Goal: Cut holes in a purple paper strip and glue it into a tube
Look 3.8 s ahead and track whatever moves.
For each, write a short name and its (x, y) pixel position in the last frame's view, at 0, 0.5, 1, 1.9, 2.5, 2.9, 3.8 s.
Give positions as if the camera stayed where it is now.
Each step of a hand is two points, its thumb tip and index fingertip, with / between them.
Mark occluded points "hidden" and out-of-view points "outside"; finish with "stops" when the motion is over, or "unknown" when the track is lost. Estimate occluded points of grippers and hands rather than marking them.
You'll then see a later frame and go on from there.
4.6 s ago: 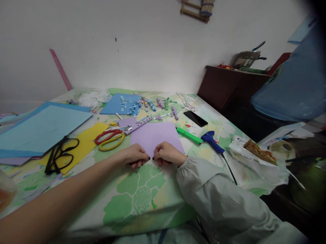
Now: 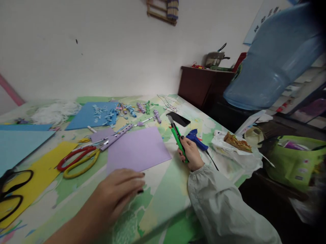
green utility knife: (179, 140) (182, 138) (197, 157) (199, 170) (200, 175) (200, 177) (200, 178)
left hand: (135, 190)/(144, 185) (134, 171)/(134, 174) (136, 173)/(135, 175) (132, 174)/(141, 172) (152, 170)/(170, 173) (152, 170)/(170, 174) (158, 173)/(172, 173)
right hand: (181, 136)/(180, 144) (184, 135)/(180, 142) (202, 165)/(199, 156) (209, 174)/(199, 166) (213, 178)/(200, 170) (216, 180)/(202, 172) (216, 184)/(203, 174)

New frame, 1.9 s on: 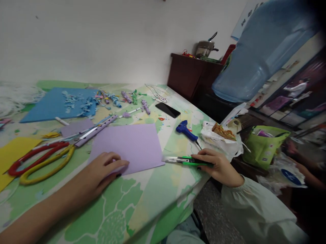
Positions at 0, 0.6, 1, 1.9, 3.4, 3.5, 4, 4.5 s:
green utility knife: (190, 161) (191, 165) (191, 167) (191, 168) (190, 172) (190, 172) (191, 181) (190, 182)
left hand: (118, 171)/(129, 168) (141, 164)/(160, 166) (141, 164)/(160, 167) (147, 167)/(162, 165) stops
right hand: (199, 163)/(190, 156) (203, 167)/(191, 160) (205, 169)/(193, 162) (206, 172)/(194, 164) (204, 176)/(194, 167) (204, 178)/(194, 168) (203, 191)/(193, 179) (202, 193)/(192, 180)

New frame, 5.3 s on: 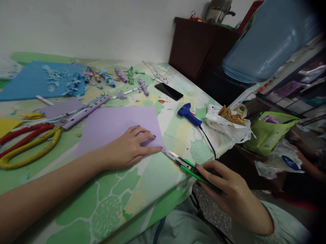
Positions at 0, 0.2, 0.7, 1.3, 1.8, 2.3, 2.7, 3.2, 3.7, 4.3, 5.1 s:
green utility knife: (191, 169) (191, 169) (190, 168) (189, 150) (191, 145) (190, 146) (191, 146) (191, 147) (191, 147) (191, 150) (190, 150)
large purple paper sheet: (120, 131) (120, 131) (121, 133) (111, 140) stops
left hand: (146, 151)/(163, 149) (147, 152)/(163, 149) (147, 126)/(149, 110) (131, 112)/(129, 105) (151, 143)/(161, 141) (149, 145)/(159, 147) (151, 145)/(161, 144) (153, 146)/(167, 141) (153, 146)/(166, 141) (152, 146)/(161, 144) (153, 147)/(161, 145)
right hand: (203, 181)/(194, 168) (202, 181)/(193, 168) (202, 178)/(193, 164) (200, 158)/(194, 148) (202, 150)/(195, 143) (202, 151)/(194, 145) (203, 150)/(194, 146) (204, 153)/(195, 146) (205, 152)/(194, 147) (205, 155)/(196, 149) (204, 155)/(196, 148)

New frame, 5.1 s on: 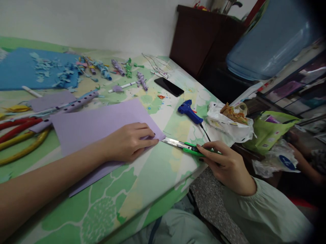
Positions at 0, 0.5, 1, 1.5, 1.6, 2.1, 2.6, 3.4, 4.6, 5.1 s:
left hand: (150, 145)/(159, 143) (150, 145)/(160, 142) (150, 145)/(160, 143) (151, 145)/(160, 143) (150, 145)/(160, 143) (150, 145)/(160, 142) (150, 145)/(164, 140) (149, 148)/(164, 140) (147, 158)/(164, 133) (147, 158)/(164, 129)

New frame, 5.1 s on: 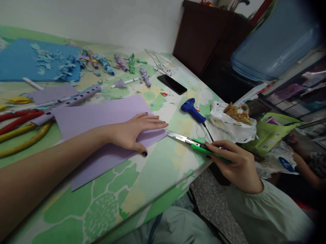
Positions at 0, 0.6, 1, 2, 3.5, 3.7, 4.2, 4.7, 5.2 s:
green utility knife: (198, 146) (190, 145) (185, 142) (185, 144) (180, 148) (181, 148) (178, 148) stops
left hand: (150, 155)/(168, 126) (147, 150)/(165, 135) (148, 150)/(164, 138) (147, 150)/(163, 138) unknown
right hand: (213, 153)/(204, 145) (203, 150)/(193, 143) (199, 144)/(188, 140) (201, 147)/(189, 143) (196, 153)/(184, 147) (196, 153)/(184, 147) (194, 152)/(182, 147) stops

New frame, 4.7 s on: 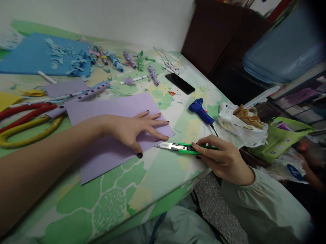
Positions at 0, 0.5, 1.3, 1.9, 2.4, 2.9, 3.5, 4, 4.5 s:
green utility knife: (185, 148) (186, 148) (184, 149) (183, 149) (180, 147) (177, 148) (179, 148) (179, 147) (178, 146)
left hand: (142, 154)/(167, 139) (142, 155)/(168, 138) (142, 155)/(167, 138) (142, 155)/(167, 138) (141, 155)/(167, 138) (141, 155)/(167, 138) (141, 155)/(168, 138) (138, 161)/(169, 130) (139, 152)/(164, 121)
right hand: (202, 153)/(190, 147) (203, 153)/(190, 148) (202, 153)/(190, 148) (200, 153)/(188, 149) (198, 151)/(185, 147) (194, 152)/(182, 148) (196, 152)/(183, 148) (197, 150)/(184, 145) (197, 148)/(183, 144)

